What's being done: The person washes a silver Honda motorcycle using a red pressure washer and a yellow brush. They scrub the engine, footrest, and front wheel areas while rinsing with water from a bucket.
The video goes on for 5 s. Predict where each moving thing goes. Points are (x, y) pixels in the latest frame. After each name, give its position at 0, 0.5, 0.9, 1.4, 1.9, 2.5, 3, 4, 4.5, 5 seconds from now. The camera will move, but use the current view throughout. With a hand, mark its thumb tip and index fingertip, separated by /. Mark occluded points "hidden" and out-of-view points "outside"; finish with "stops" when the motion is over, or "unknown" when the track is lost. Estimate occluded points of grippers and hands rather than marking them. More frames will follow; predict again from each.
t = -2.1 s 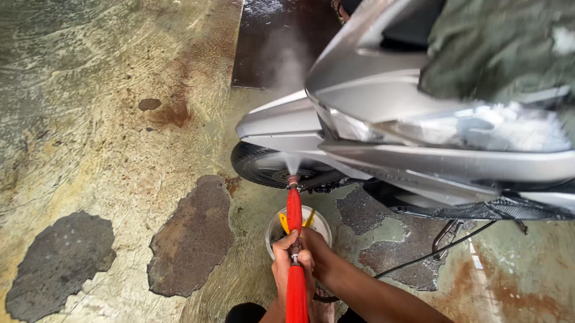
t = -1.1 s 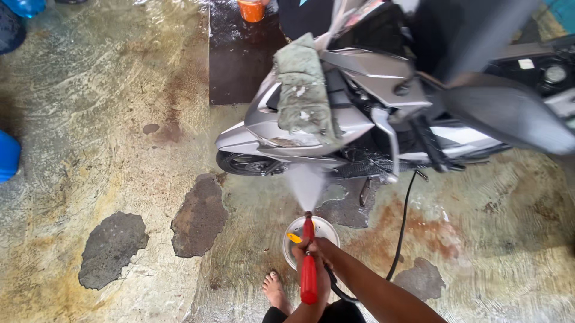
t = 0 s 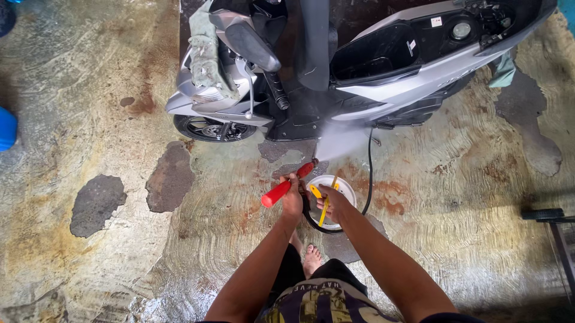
red pressure washer spray gun: (287, 184) (294, 171) (304, 173) (354, 184) (395, 164) (420, 122) (448, 98) (457, 164) (523, 140) (568, 138)
white bucket with yellow handle: (330, 203) (322, 194) (331, 180) (369, 179) (404, 168) (404, 146) (422, 133) (438, 152) (495, 135) (520, 133)
left hand: (293, 174)/(296, 177) (297, 160)/(293, 161) (308, 163)/(307, 167) (356, 176)/(352, 174) (400, 157)/(390, 152) (425, 114)/(414, 112) (453, 88)/(443, 90) (455, 157)/(442, 158) (523, 133)/(510, 136) (570, 132)/(555, 136)
right hand: (319, 184)/(321, 194) (317, 180)/(321, 191) (330, 170)/(329, 181) (361, 165)/(360, 177) (393, 154)/(394, 167) (398, 136)/(388, 148) (412, 123)/(406, 139) (424, 143)/(433, 153) (486, 144)/(489, 151) (515, 135)/(524, 137)

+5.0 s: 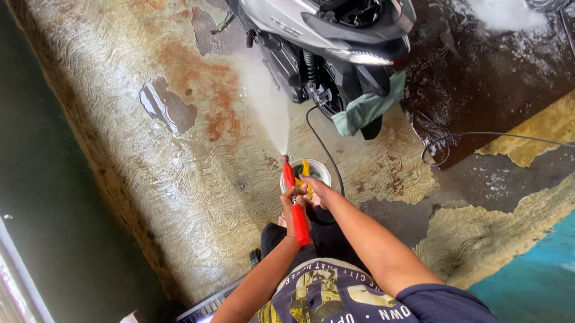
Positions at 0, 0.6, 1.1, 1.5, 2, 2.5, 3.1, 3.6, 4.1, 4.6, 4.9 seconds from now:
red pressure washer spray gun: (295, 200) (318, 242) (348, 257) (377, 247) (405, 204) (388, 144) (375, 103) (375, 54) outside outside outside
white bucket with yellow handle: (305, 182) (317, 205) (364, 213) (392, 197) (440, 145) (450, 108) (450, 48) (405, 14) outside outside outside
left hand: (300, 198)/(294, 190) (324, 243)/(317, 226) (357, 262)/(347, 237) (390, 252)/(376, 228) (416, 204)/(399, 182) (398, 136)/(382, 128) (381, 90)/(357, 86) (376, 37)/(359, 39) outside outside outside
right hand: (299, 177)/(303, 189) (313, 194)/(313, 205) (365, 191)/(354, 201) (421, 173)/(394, 182) (502, 116)/(447, 115) (518, 67)/(463, 74) outside/(438, 16) outside outside outside outside

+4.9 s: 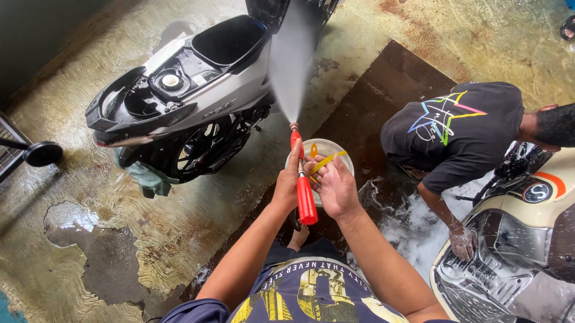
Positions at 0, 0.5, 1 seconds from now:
red pressure washer spray gun: (301, 174) (180, 134) (125, 191)
white bucket with yellow handle: (320, 168) (186, 116) (96, 185)
left hand: (310, 167)/(298, 142) (166, 115)/(157, 123) (100, 197)/(115, 183)
right hand: (338, 156)/(317, 156) (176, 100)/(175, 121) (78, 169)/(98, 184)

